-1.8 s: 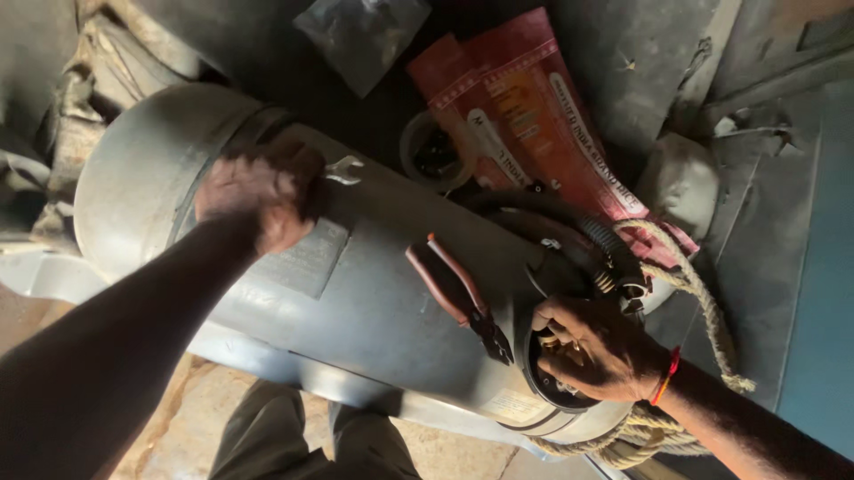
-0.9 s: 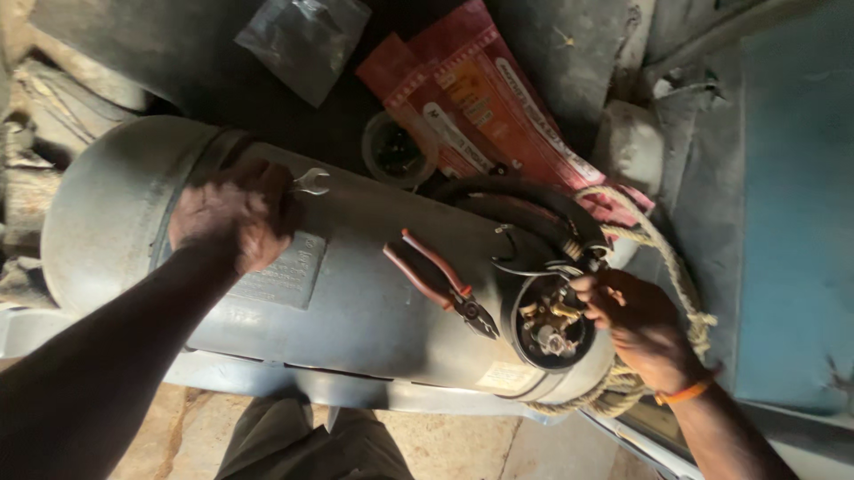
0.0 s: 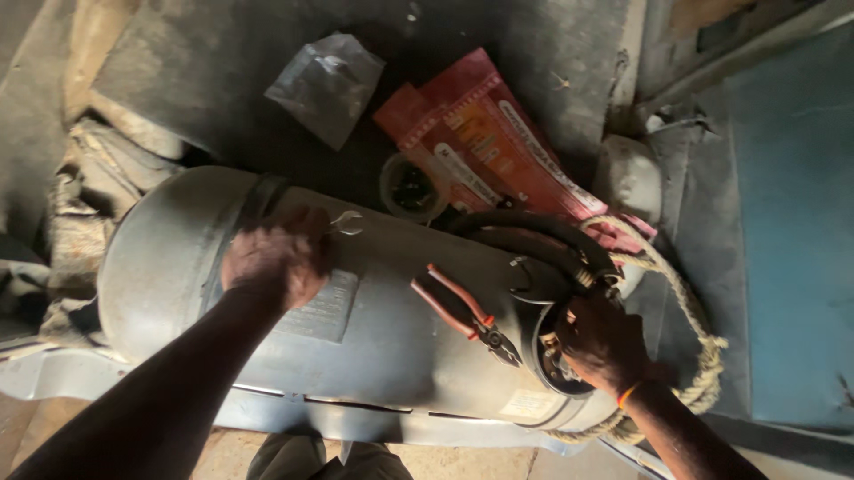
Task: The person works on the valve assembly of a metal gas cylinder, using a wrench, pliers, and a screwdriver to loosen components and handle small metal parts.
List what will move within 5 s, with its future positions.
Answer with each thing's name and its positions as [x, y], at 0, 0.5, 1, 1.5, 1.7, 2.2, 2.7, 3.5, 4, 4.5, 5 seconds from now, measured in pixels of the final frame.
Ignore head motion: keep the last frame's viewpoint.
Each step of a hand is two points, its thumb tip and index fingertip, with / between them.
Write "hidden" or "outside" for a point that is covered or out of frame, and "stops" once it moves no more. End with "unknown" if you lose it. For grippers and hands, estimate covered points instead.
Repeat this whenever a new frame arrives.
silver open-end wrench: [342, 224] [338, 223] [336, 220] [335, 221] [330, 210] [381, 215] [440, 236] stops
left hand: [330, 241]/[318, 223] [328, 238]/[312, 223] [321, 245]/[309, 213] [319, 252]/[303, 219] [320, 245]/[304, 219] [378, 229]/[362, 221] [431, 247]/[420, 240] stops
right hand: [564, 325]/[567, 319] [582, 313]/[576, 299] [558, 303]/[576, 300] [560, 299]/[563, 294] [564, 298]/[560, 294] [562, 290]/[568, 287] [553, 285]/[594, 265] [555, 289]/[572, 289] [553, 292]/[574, 290] [554, 287]/[566, 291] [550, 287]/[564, 289]

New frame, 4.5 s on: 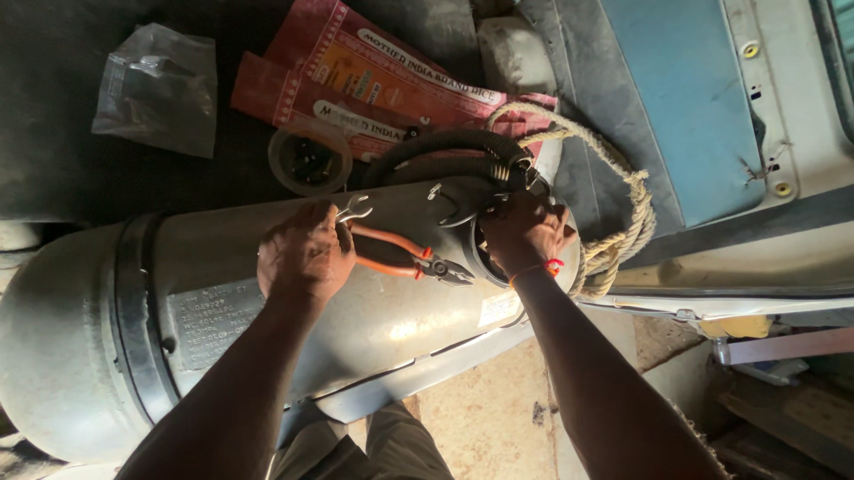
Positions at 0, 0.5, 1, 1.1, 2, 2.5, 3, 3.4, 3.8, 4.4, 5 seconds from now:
silver open-end wrench: [351, 211] [350, 211] [354, 213] [351, 209] [355, 209] [350, 211] [352, 209] [363, 239] [488, 367] [488, 407] [490, 408]
left hand: [345, 224]/[331, 221] [345, 225]/[332, 223] [346, 224]/[333, 223] [347, 223]/[334, 224] [349, 223]/[335, 221] [346, 222]/[335, 222] [349, 222]/[337, 221] [366, 266]/[363, 250] [489, 268]/[503, 244] [498, 230]/[500, 228] [500, 232]/[501, 227]
right hand: [484, 212]/[497, 211] [479, 214]/[494, 210] [481, 212]/[501, 206] [481, 216]/[499, 209] [483, 207]/[500, 199] [493, 209]/[520, 197] [496, 214]/[524, 208] [422, 379]/[428, 357] [465, 399]/[460, 390] [474, 442]/[475, 429] [475, 438]/[477, 431]

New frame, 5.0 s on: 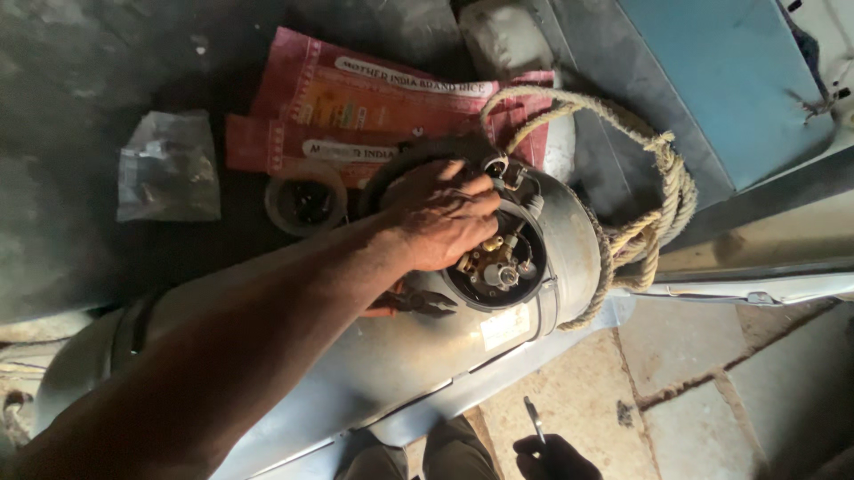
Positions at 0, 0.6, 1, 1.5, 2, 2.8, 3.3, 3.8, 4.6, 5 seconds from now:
left hand: [469, 244]/[471, 237] [470, 241]/[475, 239] [468, 238]/[475, 234] [477, 238]/[484, 231] [474, 236]/[478, 233] [471, 235]/[478, 233] [483, 238]/[486, 232] [491, 234]/[488, 231] [476, 237]/[471, 240] [473, 239]/[462, 240]

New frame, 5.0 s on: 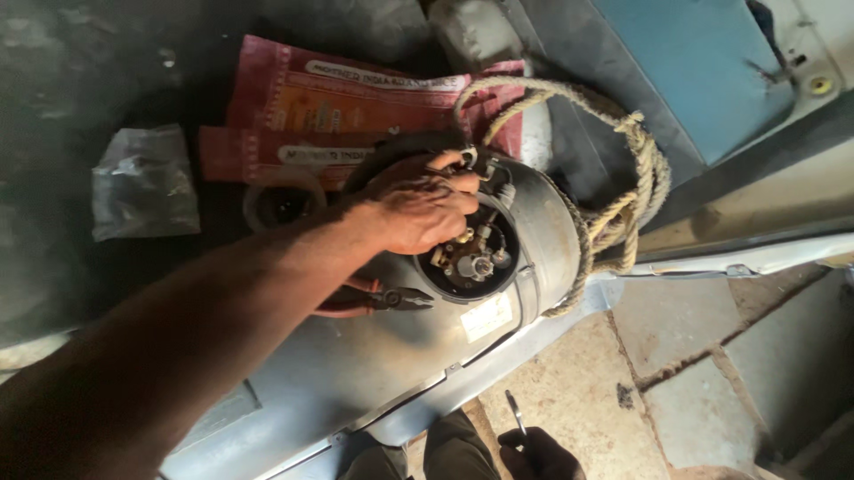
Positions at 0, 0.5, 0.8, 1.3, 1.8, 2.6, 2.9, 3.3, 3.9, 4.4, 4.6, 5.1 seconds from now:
silver open-end wrench: [516, 415] [520, 413] [514, 421] [516, 415] [513, 414] [517, 418] [514, 415] [513, 419] [516, 417] [514, 416] [516, 416] [473, 348]
left hand: [445, 234]/[435, 236] [444, 234]/[434, 235] [436, 220]/[442, 217] [461, 218]/[456, 210] [450, 219]/[438, 214] [435, 220]/[432, 218] [440, 218]/[430, 219] [449, 214]/[441, 210] [439, 221]/[434, 224] [460, 217]/[446, 211] [457, 220]/[439, 216] [447, 314]/[441, 267]
right hand: [506, 451]/[508, 440] [506, 450]/[510, 440] [505, 455]/[509, 451] [506, 450]/[510, 442] [504, 450]/[509, 445] [506, 451]/[510, 445] [506, 451]/[509, 444] [505, 450]/[510, 445] [506, 450]/[509, 443] [504, 449]/[507, 444] [503, 449]/[507, 443] [466, 424]/[482, 369]

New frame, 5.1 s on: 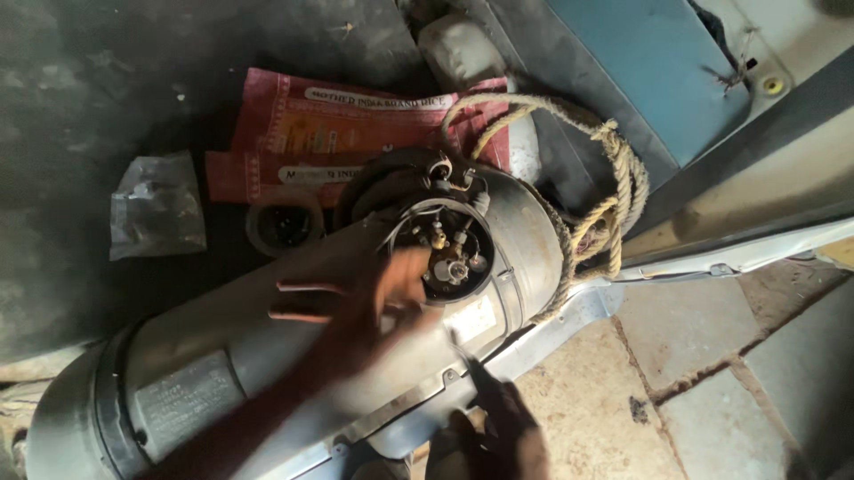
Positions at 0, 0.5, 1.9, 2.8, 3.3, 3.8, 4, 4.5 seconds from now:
silver open-end wrench: [462, 351] [218, 295] [242, 285] stops
left hand: [427, 313]/[424, 272] [219, 305]/[219, 299] [236, 296]/[230, 293] stops
right hand: [456, 423]/[471, 371] [419, 231]/[444, 192] [420, 227]/[433, 209] [427, 227]/[443, 207] [421, 224]/[441, 197] [427, 218]/[441, 204] [455, 190]/[458, 190] [407, 221]/[426, 199]

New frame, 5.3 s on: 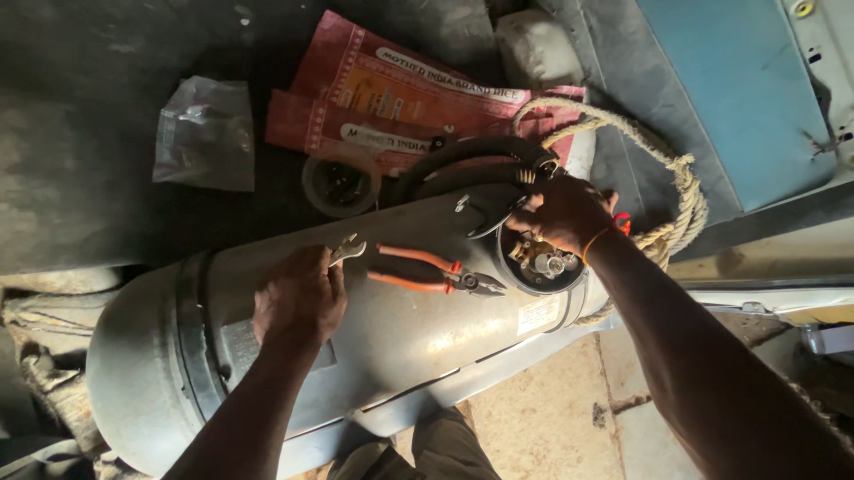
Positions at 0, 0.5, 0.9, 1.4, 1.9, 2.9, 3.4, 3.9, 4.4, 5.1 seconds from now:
silver open-end wrench: [346, 251] [347, 250] [348, 248] [348, 246] [349, 252] [340, 255] [337, 259] [338, 257] [333, 249] [329, 259]
left hand: [339, 262]/[327, 260] [340, 265]/[327, 264] [339, 263]/[327, 262] [339, 263]/[328, 262] [338, 268]/[328, 266] [330, 271]/[322, 268] [329, 277]/[321, 270] [333, 274]/[321, 271] [336, 269]/[320, 263] [329, 279]/[314, 277]

